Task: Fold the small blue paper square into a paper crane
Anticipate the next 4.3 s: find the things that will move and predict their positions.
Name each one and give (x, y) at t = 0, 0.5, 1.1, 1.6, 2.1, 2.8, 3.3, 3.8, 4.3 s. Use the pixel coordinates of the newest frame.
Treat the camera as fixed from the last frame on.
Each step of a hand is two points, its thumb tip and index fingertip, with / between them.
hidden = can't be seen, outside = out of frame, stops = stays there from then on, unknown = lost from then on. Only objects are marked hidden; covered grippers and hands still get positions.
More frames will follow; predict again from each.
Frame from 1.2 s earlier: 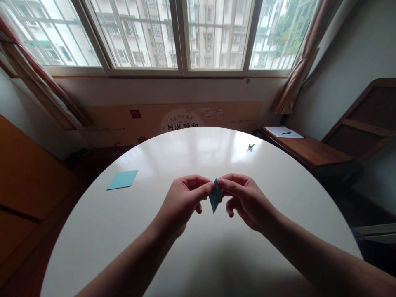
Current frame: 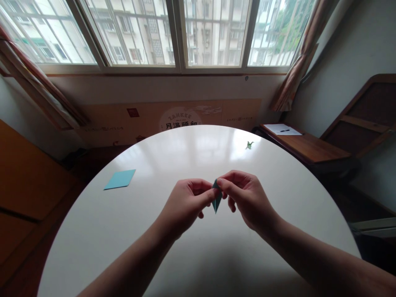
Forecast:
partly folded blue paper crane: (217, 196) (217, 195) (215, 191) (212, 197) (215, 191) (217, 185) (217, 184) (206, 181) (206, 190)
left hand: (223, 193)/(222, 197) (222, 190)/(219, 192) (218, 187)/(211, 185) (213, 189)/(211, 194) (214, 184)/(213, 191) (214, 188)/(212, 197) (208, 185)/(209, 189) (212, 185)/(209, 193) (208, 183)/(207, 189)
right hand: (216, 181)/(216, 189) (215, 179)/(213, 185) (213, 181)/(215, 187) (208, 190)/(212, 193) (216, 179)/(217, 185) (219, 173)/(219, 181) (218, 171)/(218, 179) (209, 182)/(207, 185) (207, 186)/(207, 190)

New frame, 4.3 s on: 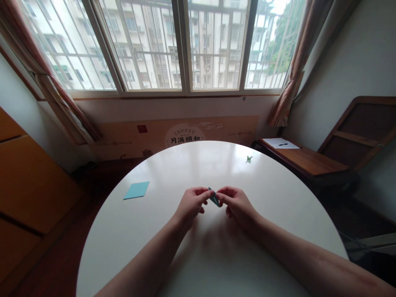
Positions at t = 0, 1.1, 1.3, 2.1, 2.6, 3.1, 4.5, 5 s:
partly folded blue paper crane: (214, 198) (216, 194) (215, 194) (209, 186) (218, 196) (214, 191) (218, 191) (218, 191)
left hand: (216, 192)/(215, 197) (219, 190)/(217, 198) (218, 190)/(216, 197) (212, 183)/(209, 188) (221, 192)/(221, 199) (216, 187)/(215, 194) (219, 193)/(219, 198) (218, 193)/(217, 198)
right hand: (215, 194)/(214, 198) (216, 193)/(218, 198) (216, 193)/(218, 197) (222, 201)/(221, 199) (221, 198)/(225, 198) (221, 201)/(224, 199) (219, 202)/(217, 203) (218, 195)/(218, 198)

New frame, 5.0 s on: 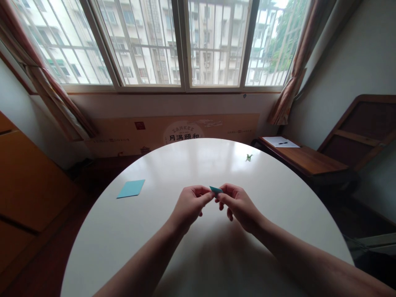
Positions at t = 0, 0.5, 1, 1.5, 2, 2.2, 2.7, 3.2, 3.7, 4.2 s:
left hand: (217, 193)/(216, 198) (217, 195)/(214, 197) (217, 195)/(214, 200) (215, 191)/(212, 197) (213, 189)/(210, 194) (211, 188)/(208, 193) (213, 187)/(210, 188) (210, 186)/(208, 192) (211, 184)/(208, 191) (218, 188)/(213, 196)
right hand: (216, 195)/(216, 199) (218, 196)/(218, 198) (216, 197)/(218, 199) (215, 193)/(218, 198) (216, 192)/(218, 196) (215, 193)/(216, 196) (214, 191)/(214, 195) (224, 178)/(216, 187) (217, 189)/(213, 189) (218, 189)/(219, 188)

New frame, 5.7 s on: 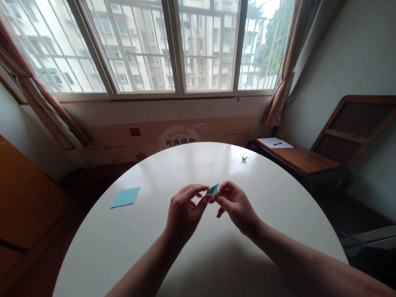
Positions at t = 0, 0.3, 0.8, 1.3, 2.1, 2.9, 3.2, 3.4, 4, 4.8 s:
partly folded blue paper crane: (212, 191) (211, 191) (214, 192) (214, 191) (215, 192) (213, 197) stops
left hand: (210, 195)/(210, 191) (207, 194)/(209, 192) (207, 194)/(209, 193) (207, 193)/(210, 192) (213, 199)/(215, 198) (216, 200)/(210, 198) (215, 198)/(208, 198) (216, 199)/(211, 201) (216, 202)/(211, 204) (213, 195)/(212, 201)
right hand: (213, 196)/(219, 195) (213, 195)/(215, 190) (211, 195)/(208, 197) (210, 194)/(207, 197) (213, 195)/(211, 197) (211, 199)/(209, 202) stops

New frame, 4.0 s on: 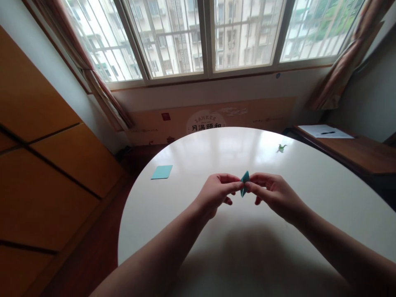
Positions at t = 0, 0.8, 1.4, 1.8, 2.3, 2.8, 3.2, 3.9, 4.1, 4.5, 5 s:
left hand: (250, 185)/(243, 186) (248, 177)/(244, 183) (248, 181)/(245, 185) (252, 182)/(249, 188) (249, 178)/(247, 184) (249, 179)/(246, 184) (248, 179)/(246, 184) (248, 184)/(245, 193) (247, 184)/(245, 190) (243, 177)/(239, 179) (247, 178)/(244, 182)
right hand: (244, 185)/(239, 186) (249, 178)/(241, 183) (246, 183)/(242, 187) (248, 181)/(246, 183) (246, 183)/(245, 187) (245, 182)/(243, 187) (245, 180)/(242, 184) (246, 180)/(243, 184) (246, 180)/(245, 186) (248, 177)/(241, 182) (245, 181)/(242, 185)

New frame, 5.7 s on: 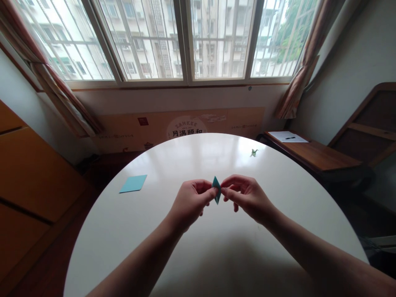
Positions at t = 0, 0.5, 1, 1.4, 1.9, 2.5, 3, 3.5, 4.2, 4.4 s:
partly folded blue paper crane: (217, 190) (216, 188) (218, 191) (218, 190) (218, 183) (222, 191) (220, 180) (221, 184) (221, 182) (224, 181)
left hand: (221, 189)/(220, 194) (217, 189)/(218, 192) (223, 194)/(219, 198) (225, 191)/(223, 193) (222, 183)/(222, 186) (218, 190)/(219, 183) (218, 185)/(217, 182) (215, 185)/(216, 184) (215, 185)/(215, 185) (217, 186)/(220, 185)
right hand: (219, 194)/(219, 190) (221, 192)/(216, 188) (224, 193)/(219, 191) (222, 193)/(220, 191) (218, 197)/(220, 186) (220, 194)/(222, 195) (219, 189)/(215, 186) (218, 190)/(213, 188) (221, 185)/(218, 187) (223, 183)/(220, 185)

